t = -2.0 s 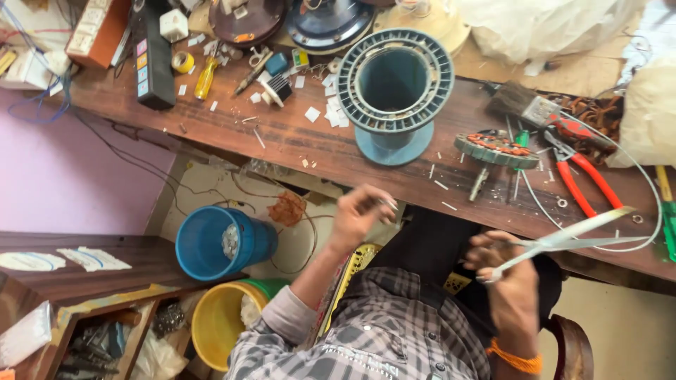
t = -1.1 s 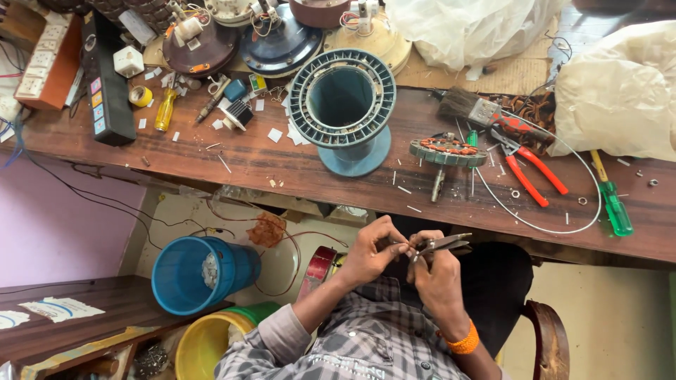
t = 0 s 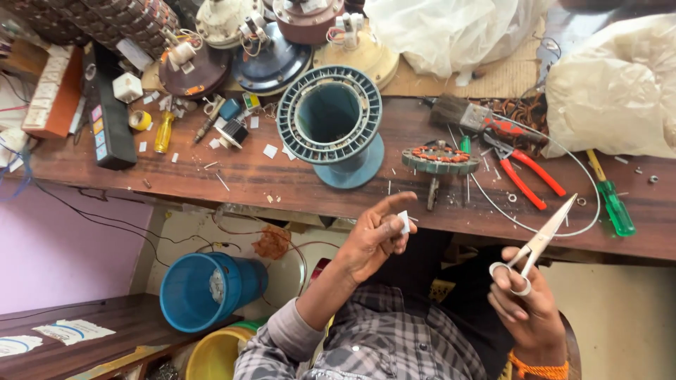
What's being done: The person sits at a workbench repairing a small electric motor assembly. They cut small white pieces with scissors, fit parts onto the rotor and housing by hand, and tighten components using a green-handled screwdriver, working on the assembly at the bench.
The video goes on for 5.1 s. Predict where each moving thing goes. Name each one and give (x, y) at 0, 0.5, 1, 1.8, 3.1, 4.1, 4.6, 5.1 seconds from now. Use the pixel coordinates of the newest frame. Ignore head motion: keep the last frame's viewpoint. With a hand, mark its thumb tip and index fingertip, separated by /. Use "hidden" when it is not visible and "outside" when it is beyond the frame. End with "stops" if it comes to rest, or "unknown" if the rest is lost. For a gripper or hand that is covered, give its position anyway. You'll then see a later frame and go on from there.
metal scissors: (537, 245) (537, 249) (505, 258) (458, 283) (445, 283) (446, 277) (444, 277) (473, 266)
small white insulation paper piece: (404, 222) (411, 230) (440, 256) (449, 231) (436, 236) (436, 229) stops
left hand: (398, 221)/(409, 201) (404, 224)/(411, 226) (431, 254)/(434, 251) (447, 223)/(447, 221) (434, 226)/(435, 226) (434, 218)/(435, 218) stops
right hand: (519, 277)/(505, 256) (501, 276)/(495, 257) (469, 296)/(461, 277) (442, 347)/(427, 305) (433, 348)/(423, 318) (438, 339)/(436, 320) (437, 338)/(436, 323) (447, 319)/(443, 303)

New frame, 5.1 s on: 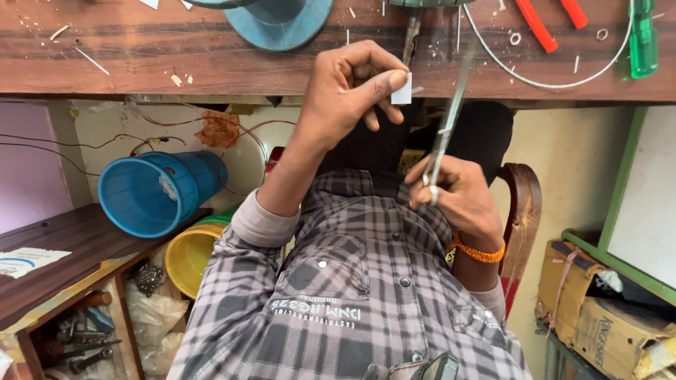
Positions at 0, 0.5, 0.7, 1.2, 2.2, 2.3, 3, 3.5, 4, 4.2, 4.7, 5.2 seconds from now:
metal scissors: (445, 132) (535, 137) (523, 129) (486, 125) (456, 124) (439, 135) (429, 138) (425, 134) (424, 128) (437, 126) (430, 125) (417, 126)
small white insulation paper piece: (402, 90) (422, 144) hidden hidden (426, 99) (426, 94) (420, 91) (415, 86) (408, 82) (410, 72) (418, 71) (411, 71)
left hand: (397, 77)/(401, 75) (417, 148)/(445, 107) (418, 159)/(439, 138) (410, 151)/(417, 145) (416, 92)/(424, 78) (421, 83)/(428, 73) (419, 76)/(422, 72) (413, 70)/(416, 69) (407, 67)/(407, 69) (402, 58)/(407, 57) (406, 67)/(417, 55) (406, 63)/(409, 61)
right hand: (414, 197)/(409, 176) (432, 146)/(444, 119) (428, 150)/(440, 128) (416, 138)/(425, 126) (417, 181)/(407, 141) (416, 207)/(394, 160) (413, 220)/(394, 172) (411, 212)/(401, 178) (413, 204)/(412, 190) (416, 208)/(411, 181) (408, 207)/(399, 162) (400, 203)/(395, 169)

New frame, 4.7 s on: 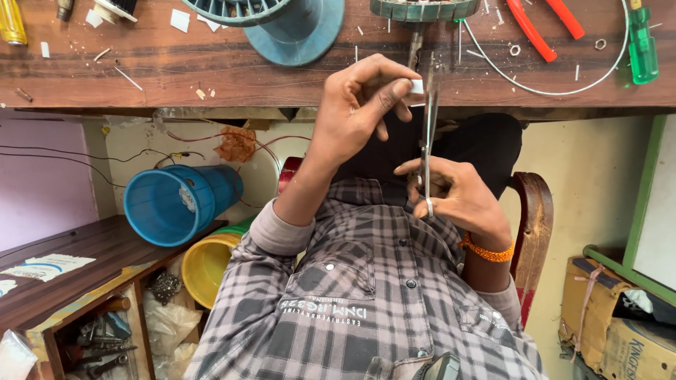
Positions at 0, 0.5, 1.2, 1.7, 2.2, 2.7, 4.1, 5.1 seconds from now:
metal scissors: (428, 137) (415, 138) (419, 138) (473, 118) outside outside stops
small white insulation paper piece: (416, 88) (409, 87) (413, 90) (392, 74) (375, 115) (427, 121) (434, 128) (406, 140)
left hand: (405, 83)/(415, 73) (404, 80)/(407, 78) (408, 83)/(410, 87) (385, 66)/(389, 63) (371, 108)/(366, 104) (417, 122)/(421, 118) (430, 144)/(426, 125) (402, 139)/(403, 132)
right hand: (410, 216)/(402, 174) (402, 212)/(398, 180) (409, 211)/(405, 183) (460, 170)/(453, 144) (532, 33)/(530, 6) (431, 122)/(440, 110) (440, 127)/(438, 124) (404, 141)/(413, 138)

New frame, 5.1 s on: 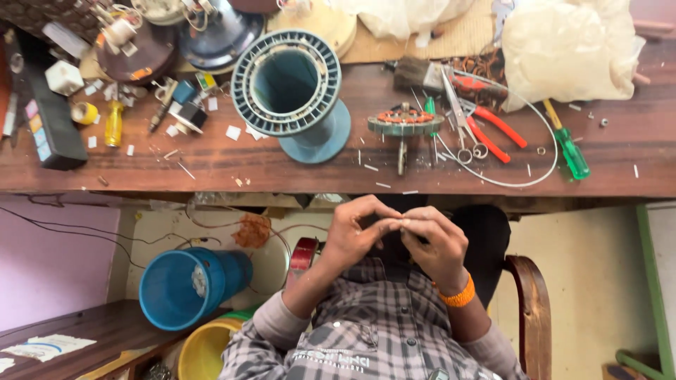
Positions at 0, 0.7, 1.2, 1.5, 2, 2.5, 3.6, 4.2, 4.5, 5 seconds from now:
small white insulation paper piece: (400, 223) (398, 222) (394, 240) (391, 252) (396, 248) (421, 262) (447, 259) (444, 123) (431, 122) (432, 116)
copper-wound motor stator with shaft: (406, 123) (406, 123) (406, 123) (406, 123) (406, 123) (406, 123) (416, 113) stops
left hand: (398, 222)/(398, 216) (395, 224)/(389, 220) (387, 227)/(385, 215) (387, 262)/(387, 244) (389, 251)/(387, 243) (401, 200)/(403, 169) (409, 124)/(412, 92) (417, 125)/(406, 99) (420, 121)/(419, 94) (423, 128)/(419, 102)
right hand: (399, 223)/(405, 220) (401, 217)/(398, 215) (389, 226)/(392, 222) (397, 245)/(401, 242) (399, 243)/(397, 242) (424, 257)/(428, 255) (445, 254)/(444, 253) (451, 121)/(456, 116) (441, 119)/(438, 115) (438, 117)/(443, 112)

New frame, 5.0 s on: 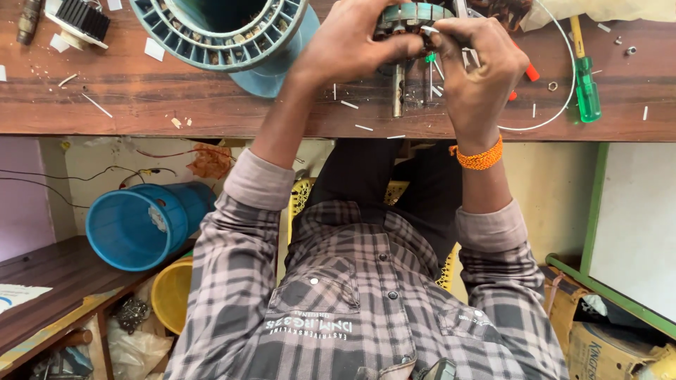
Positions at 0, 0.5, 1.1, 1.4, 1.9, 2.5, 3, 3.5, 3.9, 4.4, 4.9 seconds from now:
small white insulation paper piece: (429, 30) (419, 38) (423, 39) (433, 41) hidden hidden hidden hidden (427, 73) hidden hidden
copper-wound motor stator with shaft: (410, 20) (406, 28) (420, 27) (434, 28) (445, 26) (455, 26) (455, 22) (442, 45) (426, 62) (415, 84) (411, 85)
left hand: (412, 44)/(410, 4) (397, 47)/(397, 29) (407, 54)/(409, 24) (419, 57)/(409, 35) (423, 54)/(417, 34) (423, 50)/(427, 29) (426, 49)/(429, 31) (425, 59)/(441, 28) (419, 83)/(432, 19) (415, 102)/(405, 69) (412, 103)/(399, 79)
right hand: (435, 32)/(444, 24) (431, 36)/(433, 34) (427, 44)/(431, 40) (442, 45)/(436, 42) (449, 54)/(433, 43) (450, 50)/(435, 33) (457, 49)/(440, 34) (439, 58)/(444, 48) (430, 68)/(457, 18) (414, 93)/(431, 57) (415, 92)/(425, 69)

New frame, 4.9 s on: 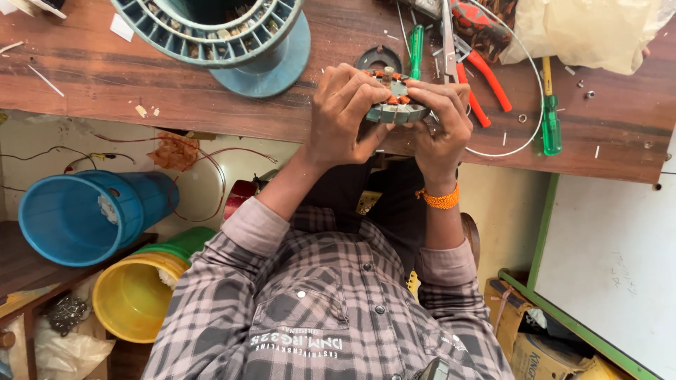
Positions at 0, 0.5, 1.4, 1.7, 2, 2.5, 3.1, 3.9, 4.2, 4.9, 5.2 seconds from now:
small green-handled screwdriver: (416, 53) (416, 53) (416, 53) (416, 53) (416, 53) (416, 53) (416, 53) (419, 39) (459, 35) (468, 100) (444, 123)
left hand: (396, 120)/(386, 96) (398, 122)/(393, 89) (399, 122)/(391, 94) (395, 124)/(392, 95) (395, 118)/(400, 99) (388, 118)/(403, 93) (374, 116)/(402, 74) (375, 118)/(381, 86) (371, 123)/(384, 89) (371, 131)/(392, 98) (373, 133)/(396, 102)
right hand: (399, 109)/(411, 88) (416, 110)/(415, 87) (417, 108)/(417, 87) (415, 107)/(417, 89) (413, 123)/(415, 91) (418, 137)/(415, 96) (433, 29)/(440, 14) (428, 43)/(428, 16) (450, 40)/(469, 19) (470, 125)/(532, 111) (443, 146)/(505, 143)

